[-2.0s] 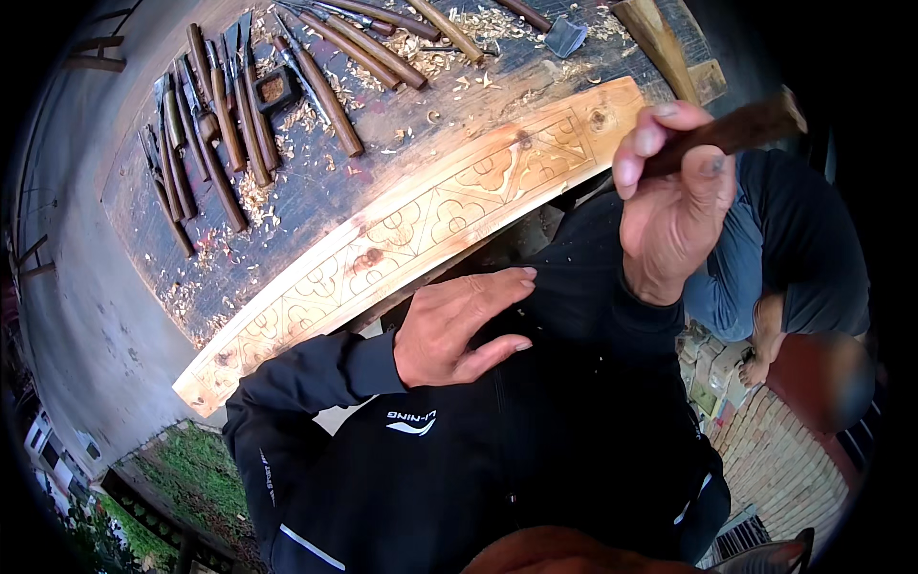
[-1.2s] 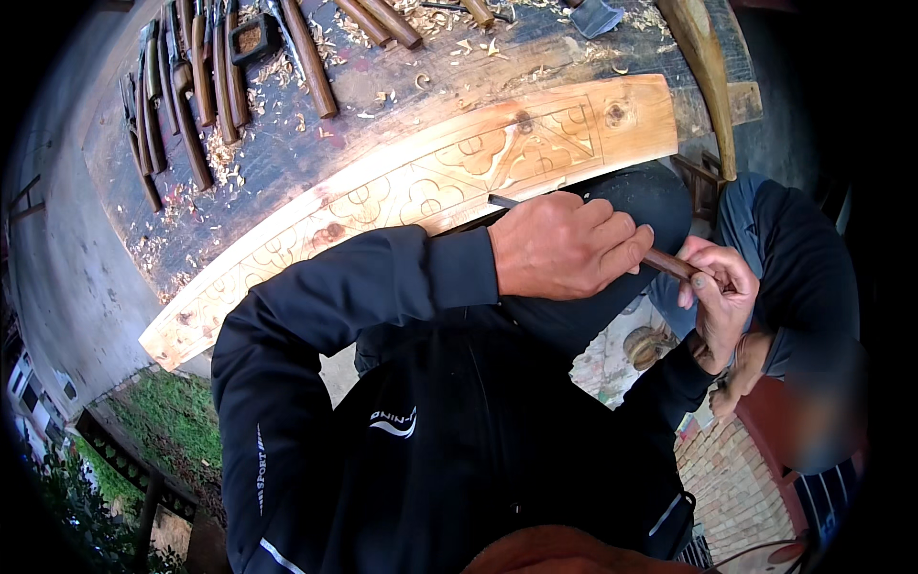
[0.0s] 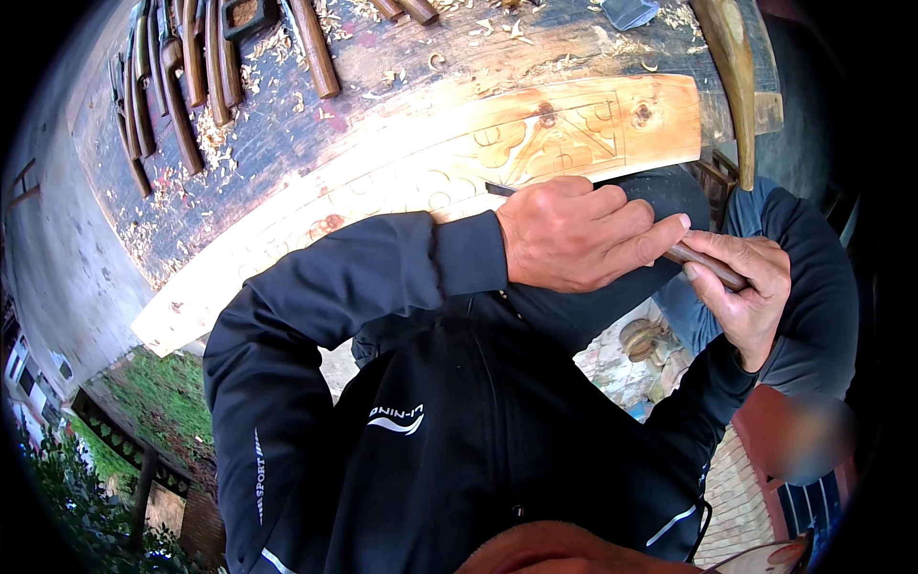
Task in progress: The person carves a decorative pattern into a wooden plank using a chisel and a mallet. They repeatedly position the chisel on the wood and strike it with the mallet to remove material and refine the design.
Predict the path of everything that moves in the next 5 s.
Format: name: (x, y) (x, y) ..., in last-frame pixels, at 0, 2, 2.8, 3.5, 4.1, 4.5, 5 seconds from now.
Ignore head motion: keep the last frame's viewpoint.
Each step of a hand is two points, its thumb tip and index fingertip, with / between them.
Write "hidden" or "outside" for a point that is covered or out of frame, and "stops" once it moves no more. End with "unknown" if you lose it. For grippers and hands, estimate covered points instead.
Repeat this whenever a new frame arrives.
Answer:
wood-handled carving chisel: (624, 232) (627, 230) (621, 224) (640, 236) (586, 251) (572, 263) (561, 272)
left hand: (637, 244)/(682, 218) (642, 244)/(696, 222) (637, 247)/(695, 225) (520, 248)/(551, 233) (469, 200)/(476, 187) (484, 236)/(458, 210) (565, 320)/(596, 279)
right hand: (687, 268)/(688, 234) (689, 267)/(694, 232) (680, 269)/(692, 240) (648, 317)/(667, 289) (622, 318)/(636, 290) (606, 321)/(623, 296) (598, 329)/(610, 303)

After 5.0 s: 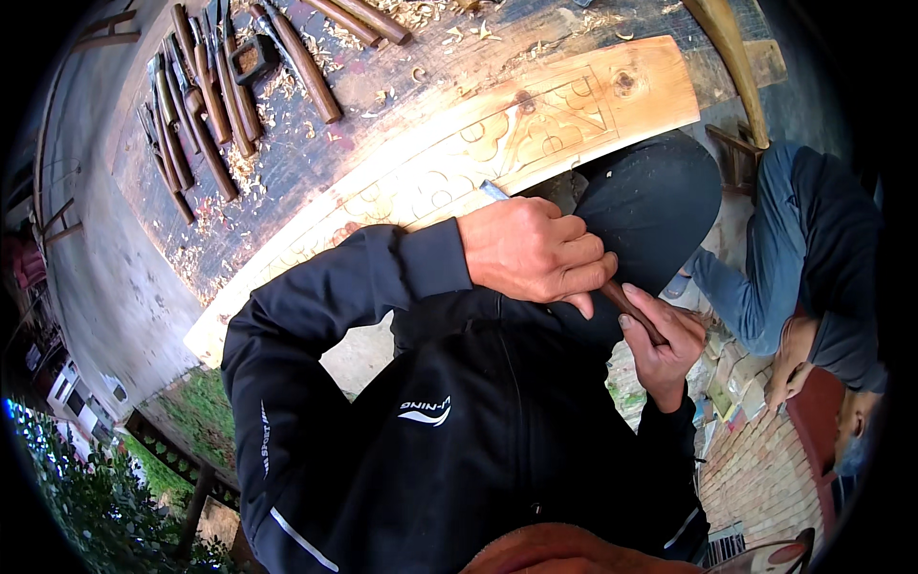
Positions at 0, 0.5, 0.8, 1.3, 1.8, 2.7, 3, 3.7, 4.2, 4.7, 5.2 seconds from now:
wood-handled carving chisel: (577, 258) (581, 262) (580, 257) (576, 258) (575, 255) (577, 254) (581, 253) (587, 231) (592, 220) (601, 186) (620, 265)
left hand: (586, 306)/(610, 260) (590, 310)/(598, 264) (590, 306)/(584, 263) (585, 307)/(582, 265) (585, 303)/(571, 262) (592, 305)/(582, 266) (599, 301)/(586, 261) (618, 277)/(607, 238) (626, 258)/(619, 214) (632, 209)/(629, 164) (617, 257)/(656, 224)
right hand: (624, 314)/(630, 284) (625, 318)/(630, 288) (623, 312)/(628, 282) (614, 314)/(619, 286) (609, 310)/(613, 284) (615, 313)/(620, 285) (623, 306)/(627, 278) (646, 277)/(646, 245) (666, 259)/(657, 220) (685, 207)/(665, 163) (691, 303)/(674, 251)

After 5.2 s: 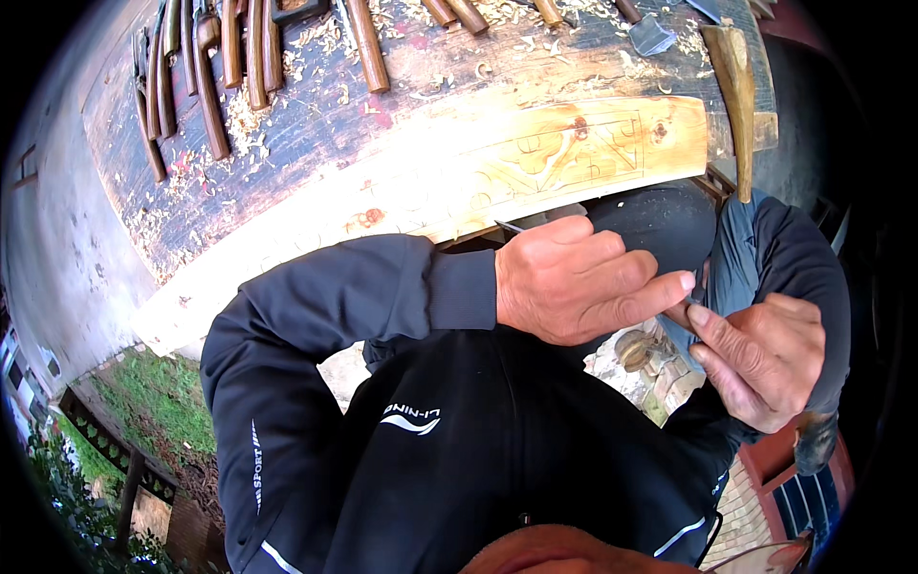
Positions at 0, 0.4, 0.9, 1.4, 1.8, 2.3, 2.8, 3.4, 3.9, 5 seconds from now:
wood-handled carving chisel: (645, 291) (606, 251) (607, 256) (606, 248) (616, 227) (630, 164) (611, 323) (630, 239) (584, 277) (578, 267)
left hand: (634, 282)/(685, 264) (623, 286)/(648, 255) (621, 288)/(647, 255) (620, 283)/(640, 249) (633, 259)/(650, 223) (628, 183)/(664, 131) (599, 323)/(653, 305) (563, 350)/(580, 332) (583, 312)/(612, 279) (594, 309)/(580, 271)
right hand: (697, 327)/(700, 287) (652, 303)/(663, 272) (653, 302)/(662, 273) (654, 293)/(661, 266) (676, 265)/(675, 237) (702, 167)/(691, 145) (657, 366)/(666, 330) (664, 308)/(673, 280) (610, 331)/(620, 303) (608, 320)/(618, 295)

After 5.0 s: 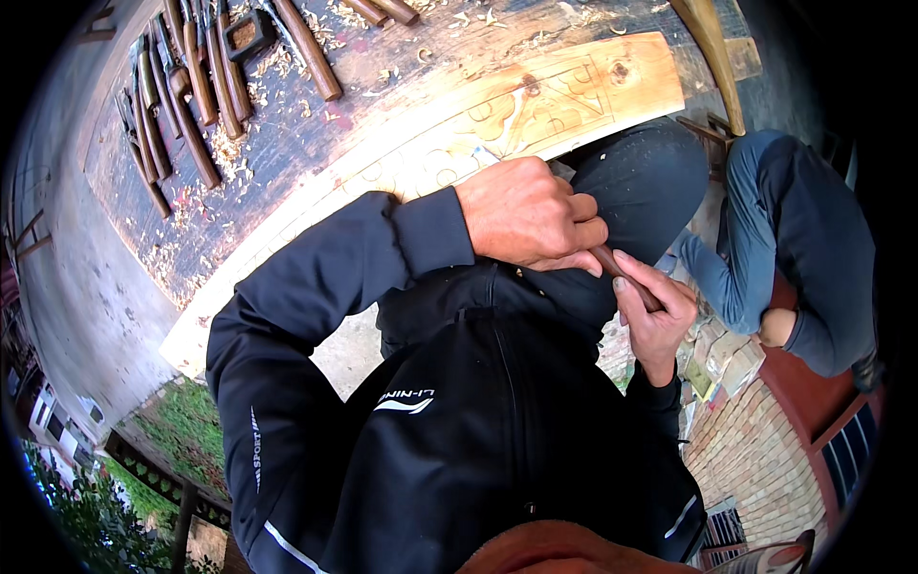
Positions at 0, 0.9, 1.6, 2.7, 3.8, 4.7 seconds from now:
wood-handled carving chisel: (571, 230) (591, 201) (601, 159) (584, 308) (303, 7) (714, 185)
left hand: (592, 270)/(572, 232) (614, 236)/(599, 201) (620, 180)/(615, 147) (568, 301)/(572, 261) (392, 237)/(324, 173) (485, 241)/(453, 161)
right hand: (616, 282)/(619, 253) (651, 242)/(645, 208) (678, 174)/(656, 144) (598, 343)/(587, 311) (287, 36)/(253, 14) (673, 151)/(712, 135)

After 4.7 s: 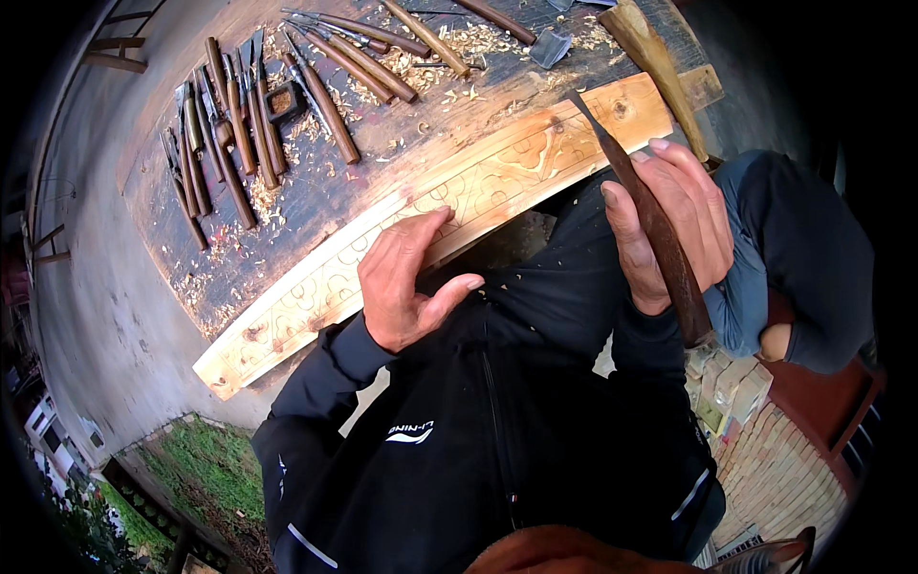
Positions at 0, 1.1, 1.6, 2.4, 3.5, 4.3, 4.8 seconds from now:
wood-handled carving chisel: (643, 201) (570, 251) (569, 251) (546, 243) (603, 238) (597, 234) (594, 229)
left hand: (476, 279)/(447, 212) (588, 258)/(589, 246) (601, 252)/(579, 252) (594, 245)/(557, 245) (617, 255)/(611, 220) (619, 258)/(601, 228) (624, 253)/(597, 228)
right hand: (603, 181)/(637, 161) (680, 376)/(625, 335) (679, 379)/(621, 331) (625, 376)/(583, 334) (676, 308)/(684, 254) (653, 272)/(648, 239) (650, 267)/(647, 236)

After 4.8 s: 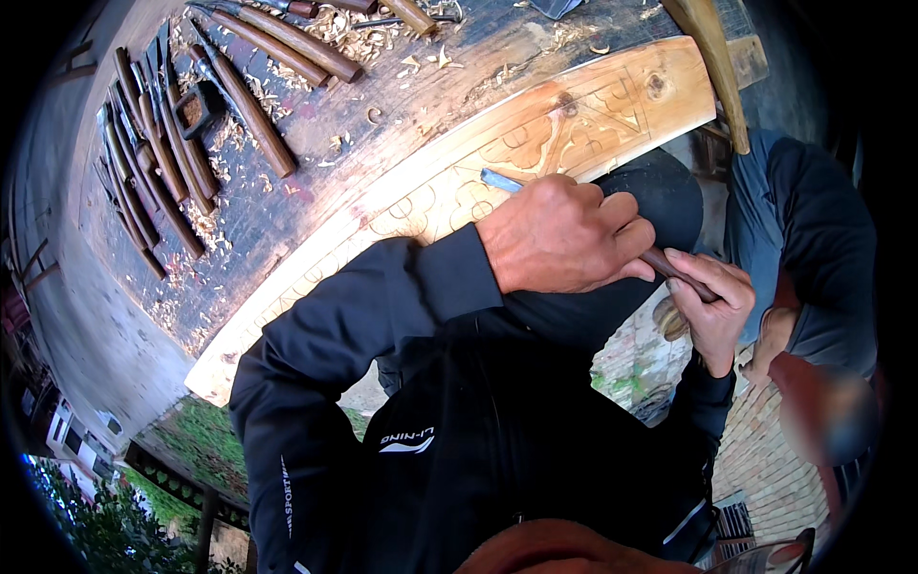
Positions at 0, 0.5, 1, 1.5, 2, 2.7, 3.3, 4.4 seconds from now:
wood-handled carving chisel: (605, 234) (609, 228) (616, 214) (620, 173) (594, 336) (370, 58) (281, 243) (381, 372)
left hand: (640, 272)/(611, 240) (646, 268)/(614, 234) (658, 255)/(622, 220) (656, 199)/(631, 171) (604, 349)/(622, 307) (411, 262)/(361, 225) (384, 286)/(337, 251) (335, 330)/(386, 274)
right hand: (666, 282)/(670, 251) (674, 275)/(675, 245) (690, 260)/(688, 228) (701, 193)/(689, 164) (676, 403)/(664, 366) (340, 85)/(305, 40) (270, 257)/(239, 216) (366, 439)/(340, 418)

